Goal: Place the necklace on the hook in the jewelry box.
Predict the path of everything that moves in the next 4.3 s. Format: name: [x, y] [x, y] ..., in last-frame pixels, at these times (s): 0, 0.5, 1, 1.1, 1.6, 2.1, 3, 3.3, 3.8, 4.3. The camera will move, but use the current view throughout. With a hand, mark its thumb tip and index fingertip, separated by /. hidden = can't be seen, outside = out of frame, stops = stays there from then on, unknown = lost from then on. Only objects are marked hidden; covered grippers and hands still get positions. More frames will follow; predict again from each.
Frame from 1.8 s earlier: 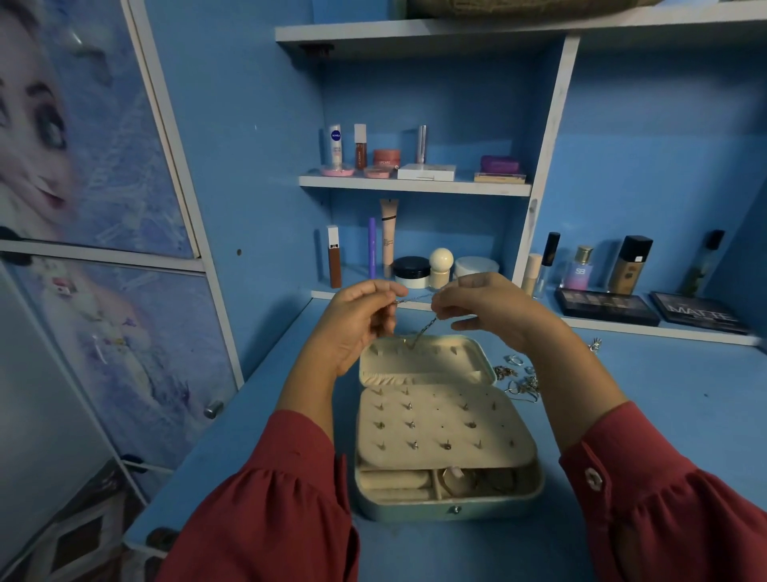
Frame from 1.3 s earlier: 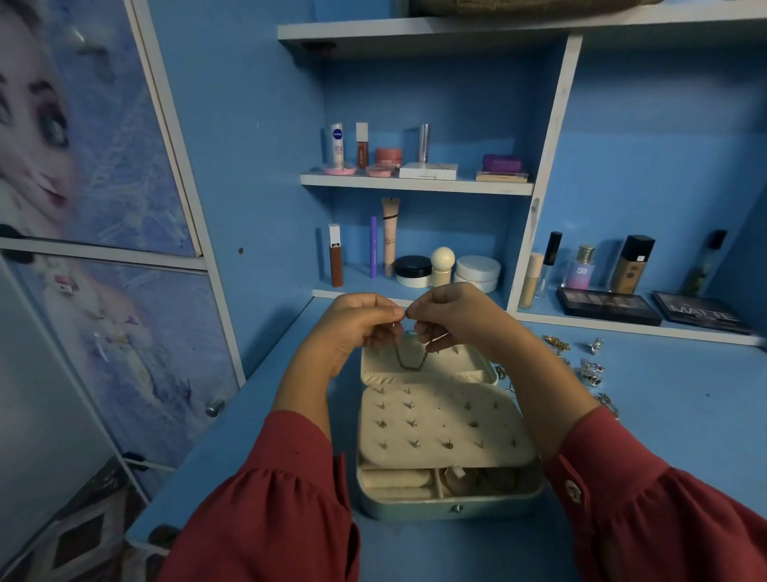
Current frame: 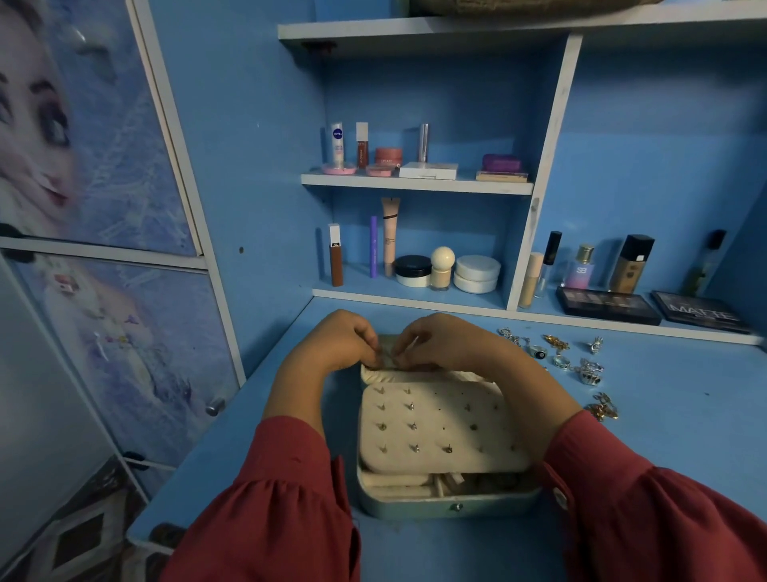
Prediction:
left hand: [377, 363]/[379, 353] [407, 344]/[389, 370] [406, 309]/[390, 350] [392, 306]/[370, 349] [393, 312]/[368, 361] [400, 326]/[376, 363] [390, 320]/[384, 366] [391, 321]/[383, 364] [384, 331]/[374, 339] [434, 317]/[437, 320]
right hand: [400, 359]/[393, 355] [410, 366]/[412, 370] [400, 370]/[403, 365] [395, 373]/[399, 368] [383, 373]/[390, 373] [379, 366]/[390, 375] [386, 375]/[377, 360] [383, 371]/[382, 369] [413, 355]/[411, 354] [505, 349]/[501, 351]

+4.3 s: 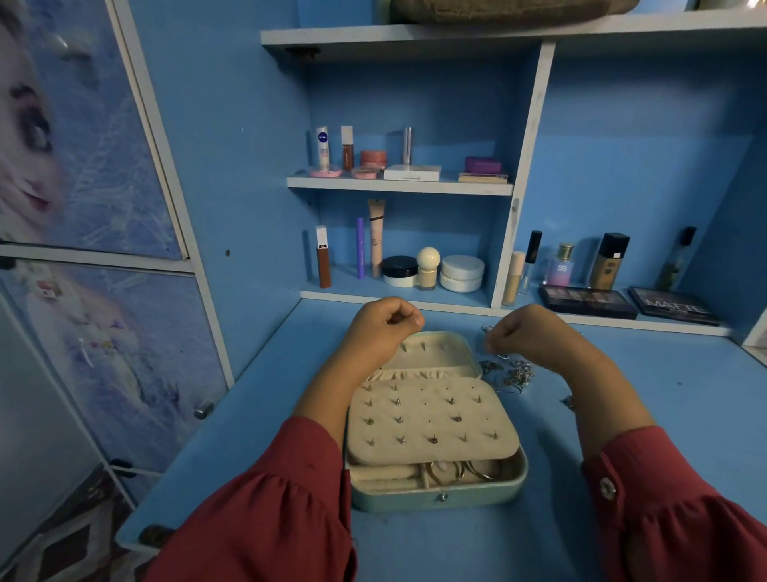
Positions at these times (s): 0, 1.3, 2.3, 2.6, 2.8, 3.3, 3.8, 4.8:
thin silver chain necklace: [490, 367] [433, 319] [385, 347] [385, 353] [383, 353] [385, 359] [397, 346] [396, 344]
left hand: [420, 315]/[423, 318] [431, 331]/[434, 313] [363, 336]/[362, 330] [352, 338]/[359, 330] [350, 338]/[359, 331] [353, 351]/[367, 344] [407, 364]/[405, 359] [389, 356]/[384, 362]
right hand: [489, 345]/[485, 347] [440, 286]/[435, 294] [410, 356]/[398, 346] [408, 357]/[397, 345] [407, 358]/[396, 345] [408, 357]/[397, 344] [407, 347]/[399, 337] [402, 344]/[408, 333]

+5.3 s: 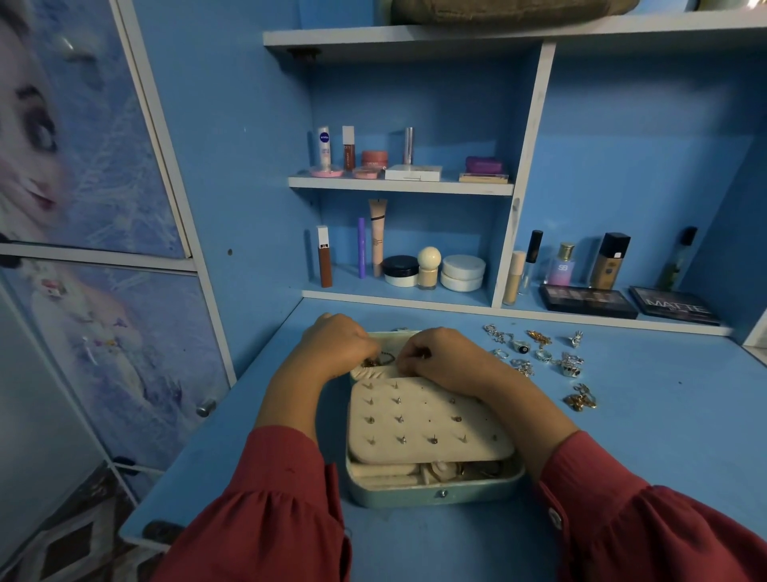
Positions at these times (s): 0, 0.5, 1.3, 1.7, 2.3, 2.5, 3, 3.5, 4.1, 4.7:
left hand: [374, 355]/[355, 362] [375, 325]/[363, 362] [383, 328]/[377, 357] [373, 323]/[369, 350] [382, 322]/[377, 355] [381, 322]/[374, 360] [372, 316]/[366, 340] [377, 314]/[378, 351] [388, 305]/[394, 309] [389, 309]/[395, 313]
right hand: [402, 361]/[395, 368] [393, 353]/[387, 353] [391, 361]/[380, 357] [390, 361]/[388, 364] [398, 349]/[392, 358] [402, 334]/[392, 359] [393, 338]/[380, 353] [404, 334]/[395, 351] [515, 323]/[505, 327] [491, 371]/[488, 368]

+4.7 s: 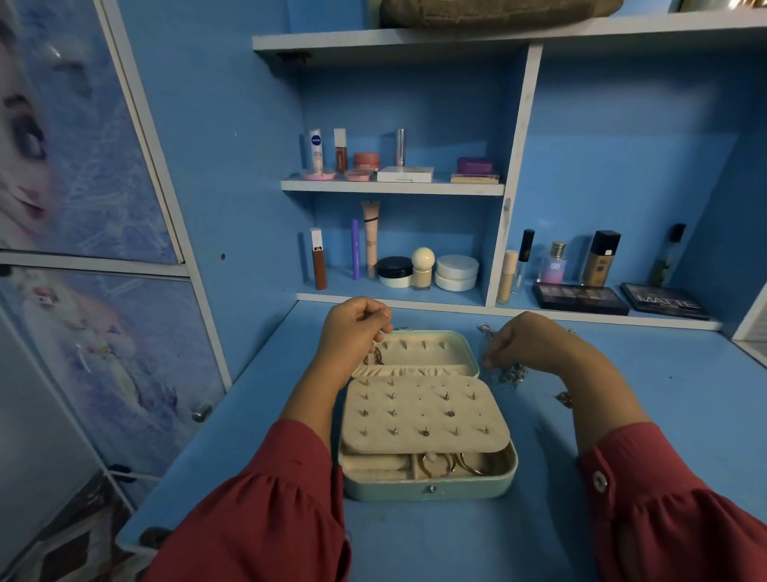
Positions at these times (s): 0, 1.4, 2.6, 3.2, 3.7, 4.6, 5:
fine silver chain necklace: [489, 374] [428, 315] [404, 307] [402, 352] stops
left hand: [383, 310]/[389, 315] [396, 311]/[402, 307] [382, 301]/[386, 301] [372, 329]/[383, 331] [367, 334]/[385, 334] [376, 332]/[385, 336] [379, 331]/[389, 330]
right hand: [486, 370]/[483, 367] [458, 308]/[459, 305] [423, 318]/[419, 314] [433, 346]/[418, 346] stops

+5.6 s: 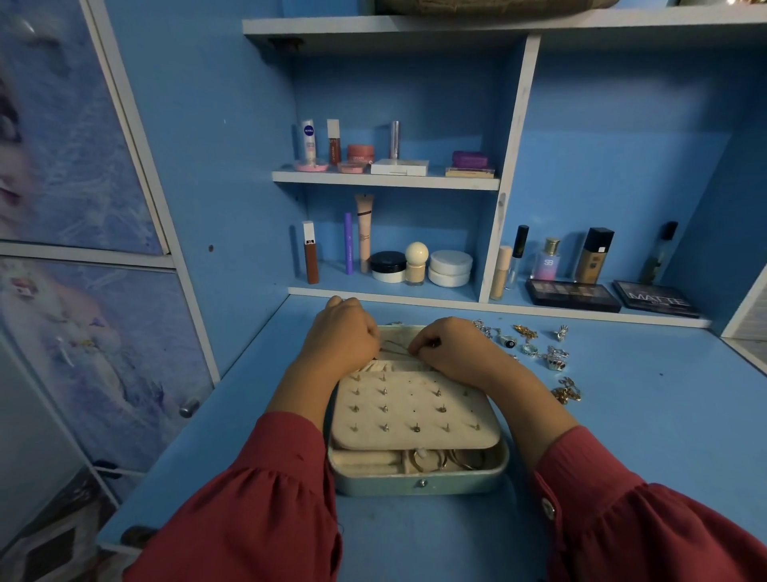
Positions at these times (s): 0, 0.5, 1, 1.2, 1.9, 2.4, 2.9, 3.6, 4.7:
left hand: [369, 330]/[372, 349] [384, 345]/[394, 356] [398, 351]/[389, 365] [391, 314]/[390, 339] [396, 315]/[386, 350] [402, 309]/[404, 325] [398, 310]/[388, 336] [376, 294]/[374, 316] [372, 321]/[360, 348]
right hand: [424, 346]/[406, 349] [427, 342]/[422, 346] [415, 358]/[414, 362] [422, 349]/[417, 358] [418, 351]/[415, 354] [416, 350]/[416, 354] [411, 346]/[408, 354] [387, 337]/[384, 350] [394, 338]/[401, 351]

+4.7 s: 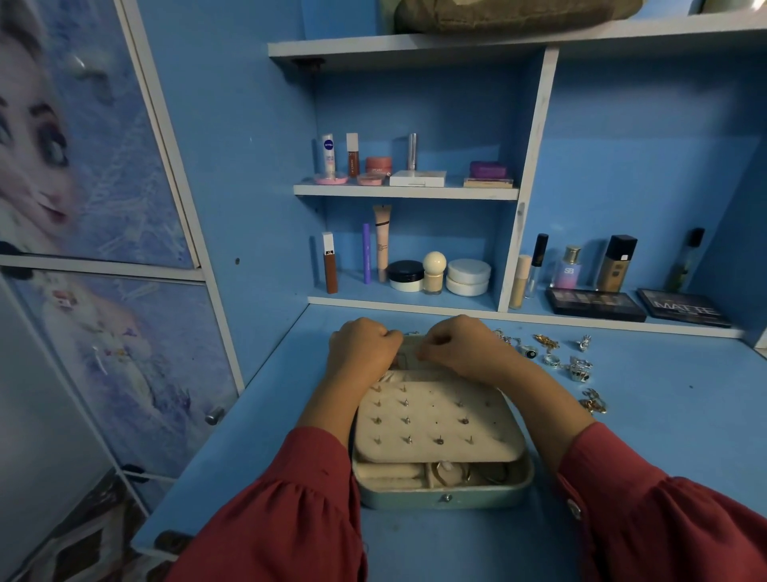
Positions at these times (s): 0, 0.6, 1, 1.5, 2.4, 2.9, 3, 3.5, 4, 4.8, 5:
long chain pendant necklace: [548, 343] [548, 343] [545, 337] [542, 331] [503, 287] [471, 282] [466, 284] [434, 295] [433, 312] [428, 322] [426, 324]
left hand: [391, 330]/[380, 357] [397, 324]/[404, 351] [396, 322]/[402, 348] [391, 317]/[400, 344] [407, 302]/[414, 301] [467, 321]/[471, 306] [467, 325]/[471, 302] [440, 345]/[440, 343] [426, 359]/[429, 353] [438, 349]/[442, 336] [431, 355]/[439, 351]
right hand: [414, 348]/[421, 361] [557, 320]/[552, 333] [545, 337]/[548, 339] [550, 292]/[542, 304] [529, 198]/[520, 206] [484, 191]/[477, 199] [481, 193]/[473, 201] [468, 187]/[460, 195] [476, 216]/[466, 223] [449, 286]/[444, 291] [455, 283]/[448, 288]

